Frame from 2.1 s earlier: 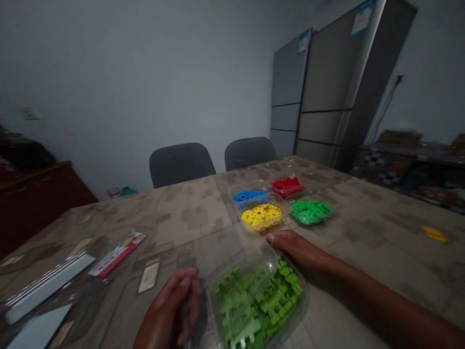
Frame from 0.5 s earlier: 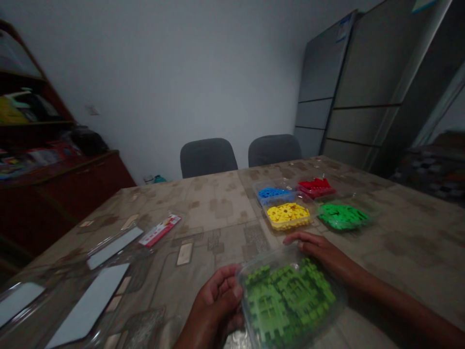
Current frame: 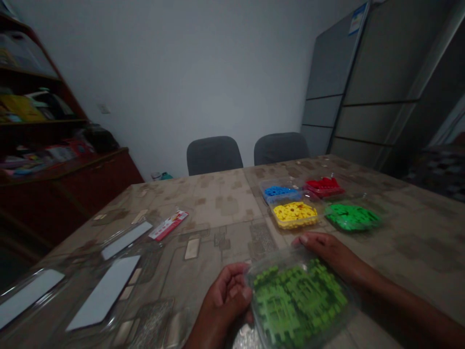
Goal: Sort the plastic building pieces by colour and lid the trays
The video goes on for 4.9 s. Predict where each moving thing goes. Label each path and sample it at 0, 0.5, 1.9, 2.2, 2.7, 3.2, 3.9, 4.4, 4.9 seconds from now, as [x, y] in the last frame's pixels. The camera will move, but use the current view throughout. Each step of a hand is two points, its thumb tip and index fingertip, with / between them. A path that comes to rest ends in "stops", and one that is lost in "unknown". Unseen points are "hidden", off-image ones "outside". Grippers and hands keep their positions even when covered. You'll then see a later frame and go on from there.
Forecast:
clear tray of lime-green building pieces: [298, 302] [300, 303] [306, 301] [309, 302] [309, 303] [307, 302] [306, 301] [307, 301] [306, 309]
clear plastic tray lid: [299, 292] [301, 292] [312, 259] [310, 275] [310, 276] [308, 292] [306, 291] [307, 293] [306, 299]
left hand: [252, 285]/[250, 272] [257, 292]/[250, 269] [269, 298]/[276, 287] [274, 285]/[278, 286] [276, 276]/[284, 285] [259, 277]/[254, 265] [261, 276]/[256, 271] [261, 275]/[254, 265] [259, 276]/[261, 257]
right hand: [298, 236]/[295, 249] [298, 235]/[294, 246] [309, 224]/[314, 235] [308, 226]/[317, 242] [304, 228]/[309, 245] [300, 235]/[305, 249] [299, 231]/[303, 247] [305, 235]/[302, 249] [309, 239]/[303, 253]

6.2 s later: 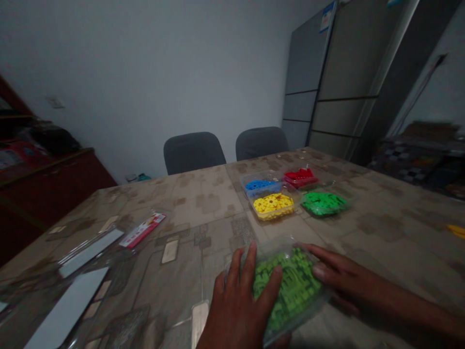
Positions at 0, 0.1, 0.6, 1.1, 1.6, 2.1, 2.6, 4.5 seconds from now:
clear tray of lime-green building pieces: [279, 293] [280, 295] [276, 289] [276, 288] [274, 286] [273, 286] [271, 285] [259, 301]
clear plastic tray lid: [278, 285] [279, 287] [275, 281] [275, 280] [274, 278] [272, 278] [271, 279] [264, 292]
left hand: [274, 335]/[281, 269] [276, 339]/[282, 270] [270, 327]/[277, 269] [270, 320]/[275, 268] [268, 317]/[272, 269] [268, 320]/[272, 267] [262, 317]/[268, 267] [211, 302]/[195, 336]
right hand: [312, 268]/[292, 248] [313, 272]/[292, 250] [314, 270]/[293, 250] [312, 273]/[290, 247] [309, 254]/[287, 249] [311, 256]/[291, 250] unknown

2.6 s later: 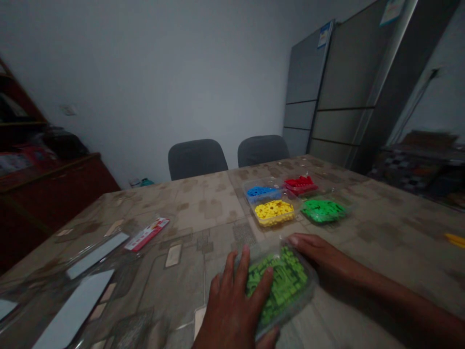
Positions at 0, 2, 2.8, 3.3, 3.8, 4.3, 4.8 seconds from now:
clear tray of lime-green building pieces: [272, 291] [260, 305] [257, 312] [260, 316] [263, 316] [263, 316] [261, 272]
clear plastic tray lid: [272, 284] [265, 296] [260, 304] [263, 308] [266, 307] [266, 306] [265, 257]
left hand: [263, 323]/[269, 273] [214, 305]/[198, 337] [221, 285]/[222, 268] [220, 288]/[225, 271] [224, 285]/[228, 263] [225, 276]/[230, 261] [222, 231]/[225, 219]

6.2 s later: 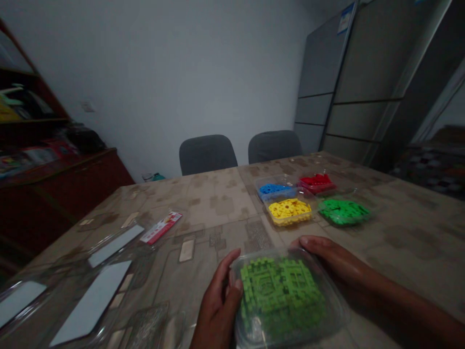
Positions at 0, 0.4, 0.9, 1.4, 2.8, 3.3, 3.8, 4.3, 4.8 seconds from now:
clear tray of lime-green building pieces: [282, 299] [281, 299] [280, 298] [284, 305] [276, 292] [282, 289] [295, 306] [300, 312] [297, 308]
clear plastic tray lid: [284, 291] [283, 293] [282, 290] [286, 297] [278, 283] [284, 280] [298, 297] [303, 302] [299, 300]
left hand: [242, 271]/[238, 252] [238, 270]/[237, 253] [236, 260]/[235, 248] [237, 275]/[236, 256] [256, 307]/[257, 263] [265, 319]/[263, 270] [270, 339]/[257, 271] outside/[273, 291] [269, 330]/[272, 285]

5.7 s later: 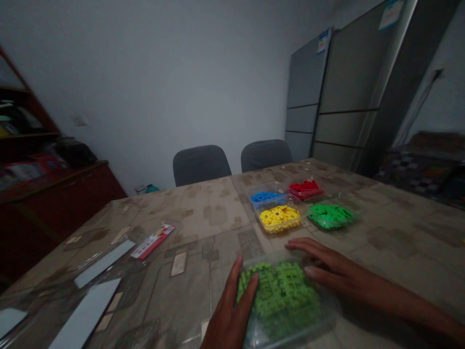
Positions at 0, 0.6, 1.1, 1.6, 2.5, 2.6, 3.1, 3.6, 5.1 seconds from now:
clear tray of lime-green building pieces: [279, 300] [275, 287] [273, 281] [270, 278] [269, 275] [268, 273] [267, 274] [266, 274] [271, 302]
clear plastic tray lid: [280, 293] [277, 281] [274, 275] [271, 271] [269, 268] [269, 265] [268, 263] [266, 268] [272, 294]
left hand: [270, 344]/[257, 279] [267, 324]/[256, 267] [261, 310]/[254, 263] [257, 313]/[250, 261] [256, 313]/[249, 259] [254, 308]/[248, 257] [246, 294]/[245, 255] [254, 314]/[251, 264] outside/[260, 266]
right hand: [307, 275]/[289, 246] [306, 244]/[303, 265] [308, 264]/[327, 293] [307, 258]/[320, 286] [306, 259]/[316, 285] [307, 251]/[314, 284] [306, 242]/[310, 273] [305, 257]/[317, 284] outside/[258, 256]

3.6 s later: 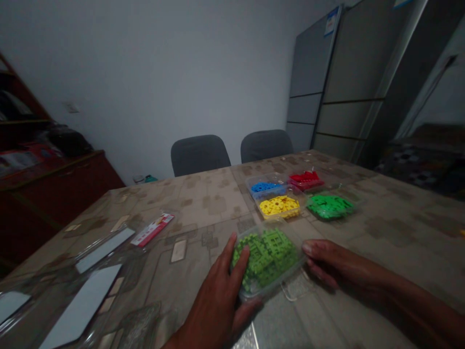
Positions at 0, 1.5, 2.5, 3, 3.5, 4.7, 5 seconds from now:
clear tray of lime-green building pieces: [264, 261] [269, 287] [266, 286] [265, 286] [267, 286] [312, 277] [311, 276]
clear plastic tray lid: [265, 255] [270, 279] [267, 278] [267, 279] [268, 279] [314, 270] [314, 270]
left hand: [252, 297]/[250, 251] [257, 341]/[259, 253] [242, 330]/[226, 242] outside/[239, 252] [249, 343]/[243, 246] [315, 310]/[277, 237] [310, 307]/[272, 238]
right hand: [304, 245]/[314, 270] [305, 338]/[257, 244] [314, 345]/[262, 244] [313, 333]/[262, 248] [320, 328]/[260, 249] [359, 327]/[294, 242] [359, 319]/[293, 244]

